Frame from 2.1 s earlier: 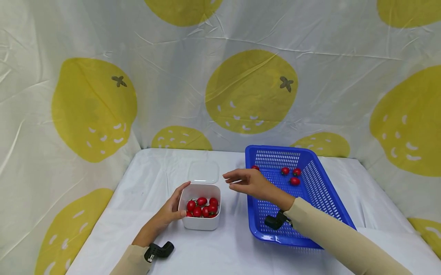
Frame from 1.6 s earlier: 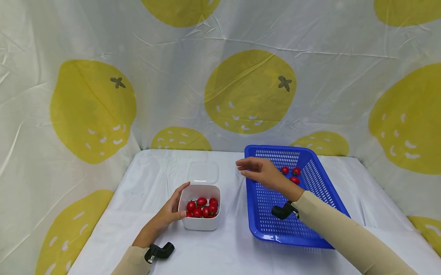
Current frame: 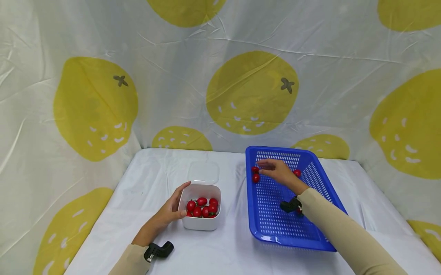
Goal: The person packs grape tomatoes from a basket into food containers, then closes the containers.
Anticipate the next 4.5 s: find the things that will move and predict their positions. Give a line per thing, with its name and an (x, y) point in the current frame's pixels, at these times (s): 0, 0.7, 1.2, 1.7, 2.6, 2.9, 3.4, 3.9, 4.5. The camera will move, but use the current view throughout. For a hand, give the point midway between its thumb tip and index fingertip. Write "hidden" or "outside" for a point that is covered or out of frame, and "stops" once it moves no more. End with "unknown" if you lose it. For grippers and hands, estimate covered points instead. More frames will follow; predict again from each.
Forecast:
red grape tomato: (256, 178) (256, 178) (256, 178) (255, 181) (256, 182) (257, 182) (258, 175) (260, 166) (249, 164)
right hand: (264, 168) (262, 173) (261, 179) (261, 182) (260, 183) (261, 183) (262, 177) (263, 168) (253, 165)

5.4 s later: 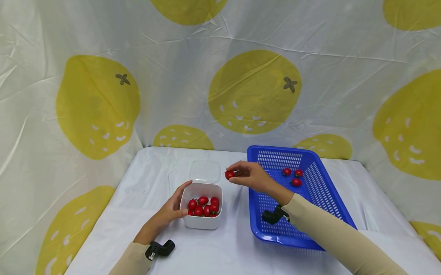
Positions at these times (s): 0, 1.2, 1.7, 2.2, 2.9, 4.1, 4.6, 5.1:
red grape tomato: (229, 175) (220, 188) (219, 189) (208, 199) stops
right hand: (233, 176) (222, 190) (222, 191) (222, 190) (222, 192) (244, 170) (255, 161) (264, 157)

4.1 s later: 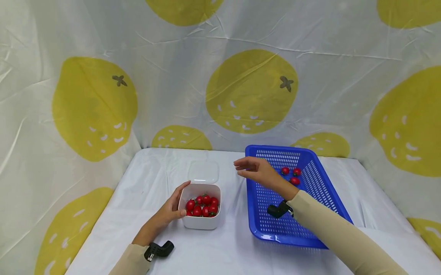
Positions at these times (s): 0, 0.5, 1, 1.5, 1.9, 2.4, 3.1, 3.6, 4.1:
red grape tomato: (254, 169) (254, 169) (254, 169) (254, 169) (254, 169) (255, 168) (258, 161) (256, 157) (240, 163)
right hand: (241, 169) (252, 160) (261, 157) (264, 161) (261, 165) (260, 169) (263, 163) (261, 159) (246, 164)

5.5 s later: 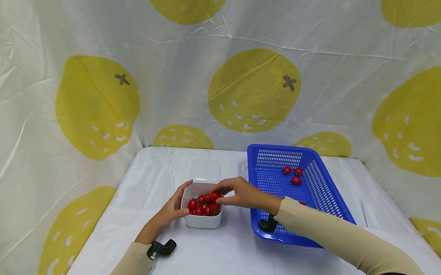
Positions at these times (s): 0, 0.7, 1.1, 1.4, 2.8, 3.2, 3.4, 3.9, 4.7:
left hand: (195, 196) (195, 196) (195, 196) (195, 196) (195, 194) (194, 194) (195, 194) (196, 193) (191, 181)
right hand: (218, 198) (219, 198) (227, 192) (243, 179) (345, 160) (357, 167) (351, 171) (340, 177) (340, 178)

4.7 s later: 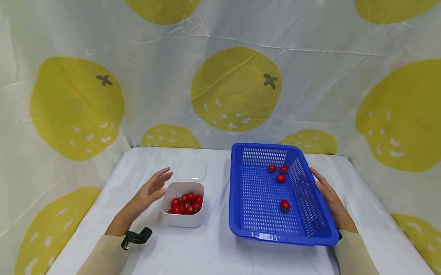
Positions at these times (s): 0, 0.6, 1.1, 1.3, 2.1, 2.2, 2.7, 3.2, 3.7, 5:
left hand: (171, 180) (190, 155) (229, 156) (245, 162) (295, 187) (300, 188) (305, 205) (298, 211) (294, 216) (286, 209)

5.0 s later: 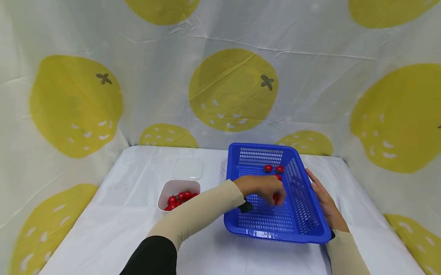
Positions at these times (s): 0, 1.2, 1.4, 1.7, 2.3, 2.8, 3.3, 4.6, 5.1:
red grape tomato: (276, 198) (209, 179) (198, 184) (185, 190) (181, 194) (181, 198) stops
left hand: (281, 208) (215, 188) (204, 193) (191, 197) (188, 199) (193, 195) (205, 184) (279, 168) (287, 171)

